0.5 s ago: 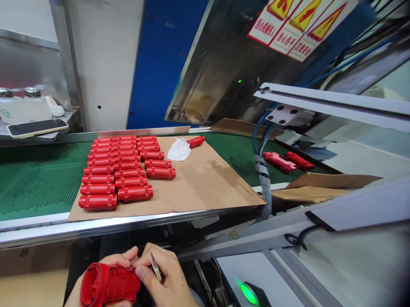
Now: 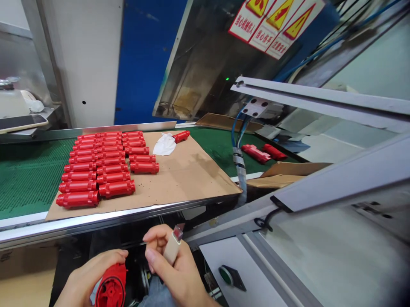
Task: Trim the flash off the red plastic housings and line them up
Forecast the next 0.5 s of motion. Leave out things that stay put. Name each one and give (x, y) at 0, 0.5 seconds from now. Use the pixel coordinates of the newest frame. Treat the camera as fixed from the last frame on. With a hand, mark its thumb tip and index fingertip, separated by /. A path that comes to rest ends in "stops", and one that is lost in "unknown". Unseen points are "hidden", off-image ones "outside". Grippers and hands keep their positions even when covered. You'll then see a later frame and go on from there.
utility knife with beige handle: (173, 246) (207, 212)
right hand: (145, 246)/(144, 246) (182, 207)/(174, 209)

